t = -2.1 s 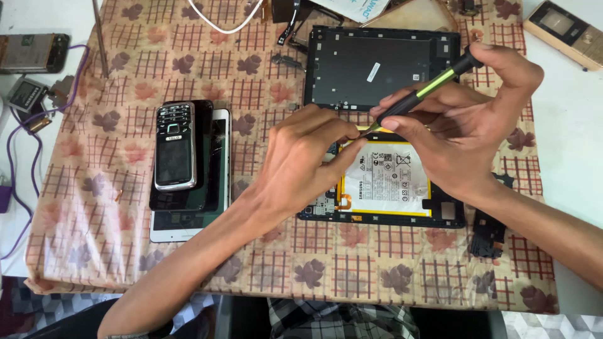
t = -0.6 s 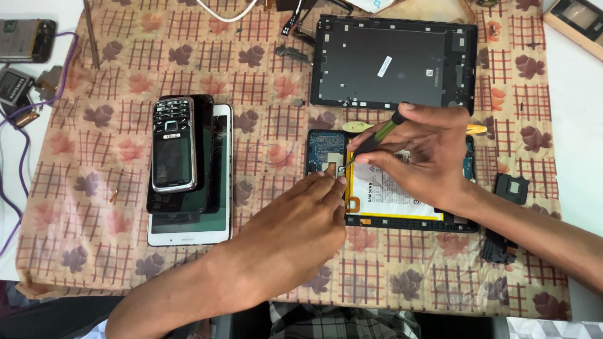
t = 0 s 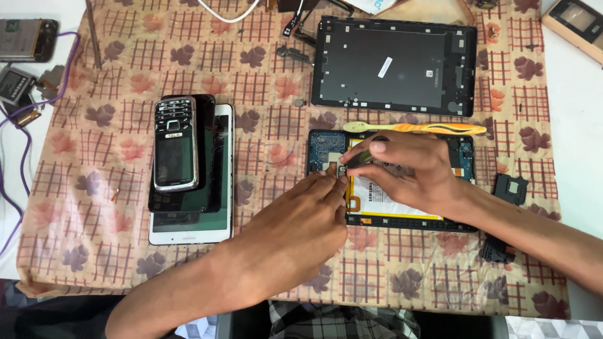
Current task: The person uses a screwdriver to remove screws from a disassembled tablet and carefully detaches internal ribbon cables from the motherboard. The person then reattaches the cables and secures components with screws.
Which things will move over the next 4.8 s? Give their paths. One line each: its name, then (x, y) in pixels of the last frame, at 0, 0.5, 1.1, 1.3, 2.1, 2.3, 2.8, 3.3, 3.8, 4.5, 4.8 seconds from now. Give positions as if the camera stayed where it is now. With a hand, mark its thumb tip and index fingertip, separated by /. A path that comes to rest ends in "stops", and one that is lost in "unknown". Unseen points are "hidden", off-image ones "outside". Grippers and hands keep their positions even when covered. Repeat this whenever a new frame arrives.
green and black screwdriver: (365, 154) (356, 155) (355, 160) (350, 168) (352, 174) (350, 155) (346, 158) (345, 161) (350, 155) (350, 162) (338, 167)
left hand: (301, 234)/(319, 220) (301, 228)/(322, 220) (294, 225)/(319, 223) (299, 229)/(317, 226) (292, 229)/(309, 231) (299, 231)/(321, 225) (295, 227)/(313, 224) (294, 232)/(314, 227) (302, 234)/(319, 224) (307, 237)/(323, 221) (299, 230)/(318, 224)
right hand: (355, 178)/(369, 146) (348, 171)/(357, 142) (358, 163)/(365, 146) (341, 183)/(352, 156) (348, 178)/(353, 179) (343, 178)/(358, 147) (335, 180)/(353, 150) (337, 184)/(351, 154) (340, 186)/(352, 148) (341, 180)/(354, 153) (343, 175)/(333, 160)

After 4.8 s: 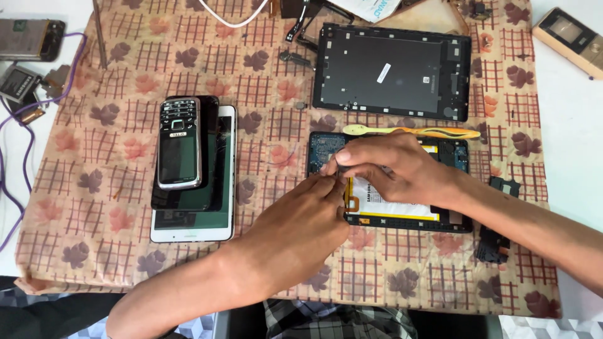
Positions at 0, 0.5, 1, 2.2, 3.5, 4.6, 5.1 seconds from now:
green and black screwdriver: (342, 167) (350, 154) (360, 151) (351, 165) (345, 160) (355, 154) (351, 156)
right hand: (346, 175)/(339, 158) (348, 173)/(347, 136) (344, 179)/(358, 143) (347, 180)/(354, 158) (345, 174)/(348, 150) (345, 175)/(347, 138) (339, 179)/(346, 146)

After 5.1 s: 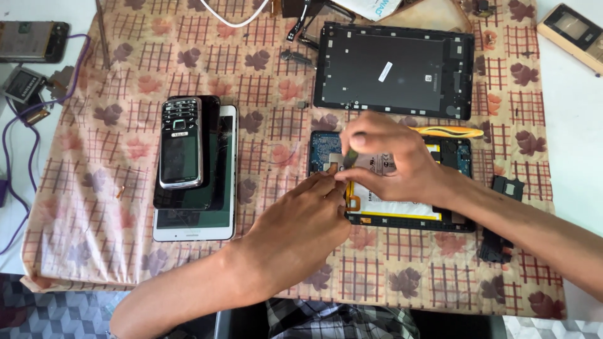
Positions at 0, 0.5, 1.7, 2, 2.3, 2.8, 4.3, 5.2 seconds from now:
green and black screwdriver: (351, 156) (349, 150) (352, 156) (349, 154) (348, 152) (356, 150) (348, 152) (423, 62)
left hand: (307, 225)/(319, 224) (307, 228)/(320, 230) (303, 224)/(314, 228) (304, 223)/(320, 222) (304, 223)/(321, 221) (307, 219)/(321, 216) (309, 225)/(321, 223) (319, 185)/(337, 153)
right hand: (339, 179)/(344, 146) (341, 168)/(344, 131) (333, 173)/(331, 133) (345, 171)/(352, 141) (344, 171)/(349, 135) (343, 172)/(349, 120) (340, 182)/(351, 134) (389, 93)/(453, 16)

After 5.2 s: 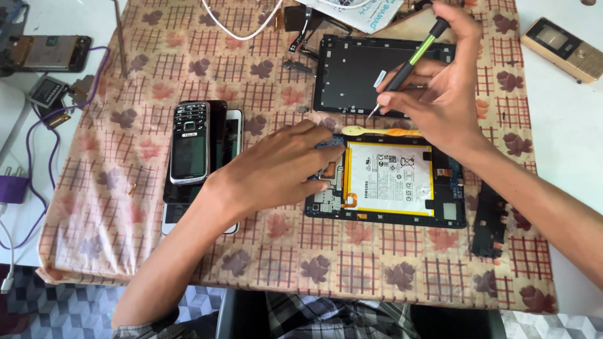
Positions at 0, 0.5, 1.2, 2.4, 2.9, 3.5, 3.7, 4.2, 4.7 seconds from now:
green and black screwdriver: (411, 64) (415, 55) (416, 63) (412, 59) (413, 58) (414, 55) (397, 62) (381, 71) (401, 57)
left hand: (315, 182)/(332, 151) (315, 228)/(346, 127) (305, 221)/(339, 127) (342, 155)/(352, 110) (370, 117)/(363, 105) (350, 107)/(358, 102) (334, 86)/(336, 82) (328, 82)/(325, 76) (331, 79)/(326, 78)
right hand: (381, 94)/(436, 21) (396, 73)/(437, 15) (400, 78)/(432, 25) (397, 76)/(436, 19) (398, 74)/(443, 17) (399, 67)/(446, 17) (379, 78)/(422, 28) (365, 85)/(399, 39) (381, 69)/(430, 24)

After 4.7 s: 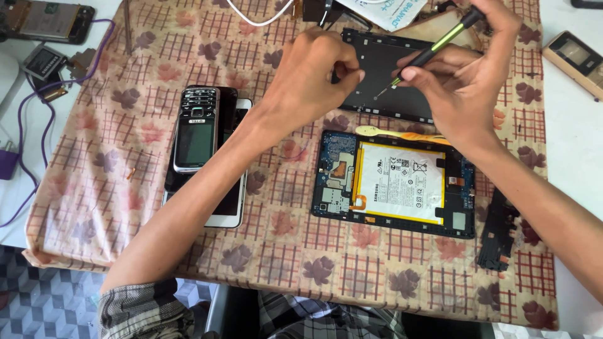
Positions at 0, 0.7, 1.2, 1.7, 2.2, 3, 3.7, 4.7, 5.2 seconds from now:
green and black screwdriver: (430, 53) (451, 37) (450, 38) (452, 40) (451, 42) (455, 42) (457, 45) (477, 76) (496, 156)
tiny screw: (375, 98) (386, 85) (386, 85) (386, 87) (384, 90) (383, 89) (385, 92) (397, 147) (402, 176)
left hand: (354, 71)/(350, 70) (385, 107)/(387, 91) (379, 96)/(384, 90) (376, 98)/(382, 91) (372, 101)/(380, 91) (378, 100)/(383, 91) (377, 104)/(381, 92) (383, 138)/(381, 133) (386, 189)/(391, 179)
right hand: (407, 64)/(466, 20) (430, 51)/outside (431, 47)/outside (428, 60)/outside (424, 64)/(504, 4) (425, 67)/(514, 9) (421, 63)/(507, 13) (450, 84)/(556, 22) (481, 158)/(572, 122)

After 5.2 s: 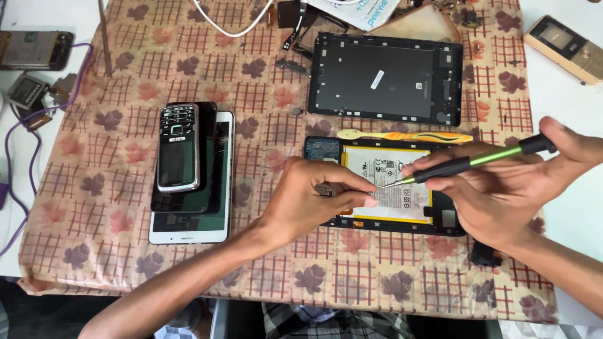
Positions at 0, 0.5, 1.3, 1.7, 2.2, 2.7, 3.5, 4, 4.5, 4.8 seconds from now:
green and black screwdriver: (468, 163) (456, 174) (451, 176) (447, 171) (403, 120) (331, 107) (324, 116) (316, 117) stops
tiny screw: (379, 187) (369, 193) (371, 193) (370, 192) (336, 167) (304, 143) (306, 145) hidden hidden hidden
left hand: (365, 201)/(368, 190) (368, 201)/(368, 190) (368, 202)/(369, 191) (370, 208)/(371, 190) (383, 244)/(371, 219) (376, 257)/(382, 213) stops
right hand: (456, 164)/(534, 129) (436, 189)/(434, 172) (430, 191)/(430, 173) (429, 176)/(505, 135) (389, 127)/(437, 76) (324, 122)/(342, 70) (317, 129)/(327, 85) (307, 138)/(312, 89) (310, 135)/(313, 90) (307, 130)/(320, 93)

